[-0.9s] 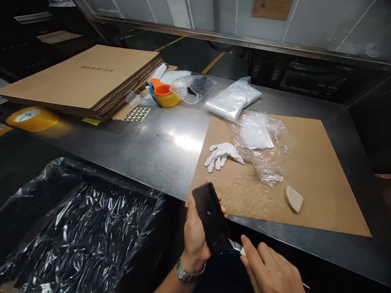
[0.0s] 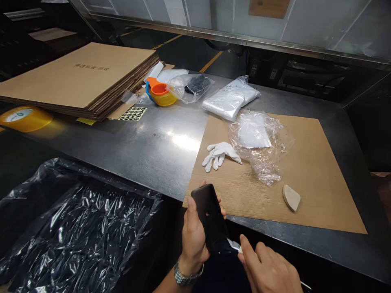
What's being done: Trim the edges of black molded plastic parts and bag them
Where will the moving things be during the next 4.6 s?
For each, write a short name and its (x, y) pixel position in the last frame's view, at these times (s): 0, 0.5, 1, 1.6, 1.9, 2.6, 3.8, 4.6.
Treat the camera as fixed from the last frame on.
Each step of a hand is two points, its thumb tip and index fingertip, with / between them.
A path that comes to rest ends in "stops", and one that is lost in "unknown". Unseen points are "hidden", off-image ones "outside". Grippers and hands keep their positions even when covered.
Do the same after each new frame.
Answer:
black molded plastic case: (210, 216) (214, 218) (216, 218) (223, 212) (231, 215) (248, 221) (250, 247) (251, 253)
cream-handled trimming knife: (242, 251) (243, 251) (242, 249) (295, 249) (329, 208) (332, 222) stops
left hand: (193, 195)/(204, 183) (202, 192)/(213, 184) (204, 193)/(214, 184) (213, 186)/(226, 181) (221, 187)/(239, 190) (238, 190)/(256, 197) (253, 208)/(270, 227) (247, 211)/(272, 249)
right hand: (244, 253)/(243, 237) (245, 252)/(251, 265) (244, 254)/(247, 259) (287, 224)/(273, 231) (324, 208)/(321, 207) (251, 235)/(258, 245) (236, 275)/(239, 242) (268, 206)/(263, 213)

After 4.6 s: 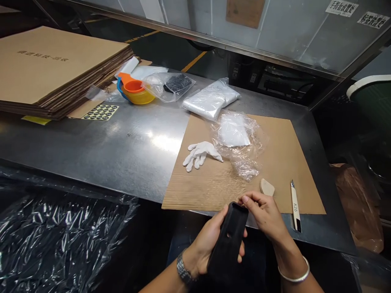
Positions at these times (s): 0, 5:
black molded plastic case: (228, 243) (224, 180)
right hand: (242, 198)/(238, 204) (233, 145)/(235, 147)

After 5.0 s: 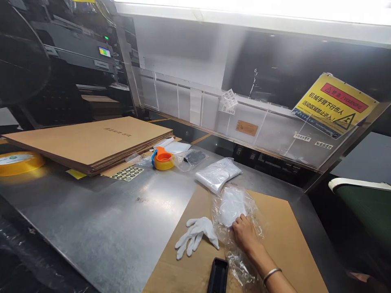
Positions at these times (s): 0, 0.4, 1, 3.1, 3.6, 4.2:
black molded plastic case: (218, 277) (218, 277) (218, 277) outside outside outside
right hand: (232, 226)/(234, 229) (233, 224)/(238, 227) (240, 221)/(243, 226) outside outside outside

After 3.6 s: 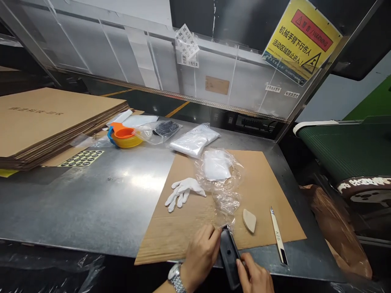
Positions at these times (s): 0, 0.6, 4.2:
black molded plastic case: (230, 257) (221, 241) hidden
small clear plastic bag: (225, 225) (221, 234) hidden
left hand: (218, 236)/(222, 234) (230, 268)/(232, 276) (232, 206)/(226, 198)
right hand: (239, 260)/(238, 264) (232, 252)/(234, 235) (253, 225)/(250, 205)

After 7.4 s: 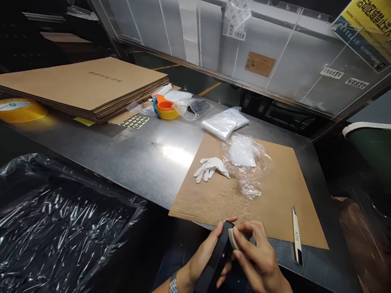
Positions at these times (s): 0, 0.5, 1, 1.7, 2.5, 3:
black molded plastic case: (217, 259) (217, 247) (212, 233) (229, 251) (231, 251) (221, 245)
cream-handled trimming knife: (296, 235) (296, 235) (296, 235) (296, 235) (296, 235) (297, 225)
beige wedge-shaped block: (235, 239) (215, 266) (243, 237) (268, 213) stops
left hand: (223, 222)/(240, 223) (225, 217)/(235, 219) (211, 207)/(221, 220) (236, 253)/(237, 227) (234, 264)/(241, 234) (219, 214)/(232, 216)
right hand: (243, 250)/(233, 231) (214, 273)/(211, 263) unknown

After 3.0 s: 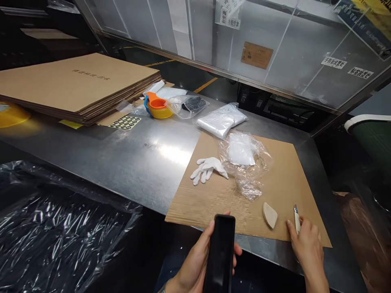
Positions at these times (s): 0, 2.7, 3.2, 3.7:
black molded plastic case: (220, 254) (182, 231) (184, 232) (190, 226)
cream-handled trimming knife: (298, 224) hidden hidden (224, 261)
left hand: (216, 220)/(231, 221) (156, 231)/(160, 203) (159, 236)/(161, 209) (172, 215)/(177, 198)

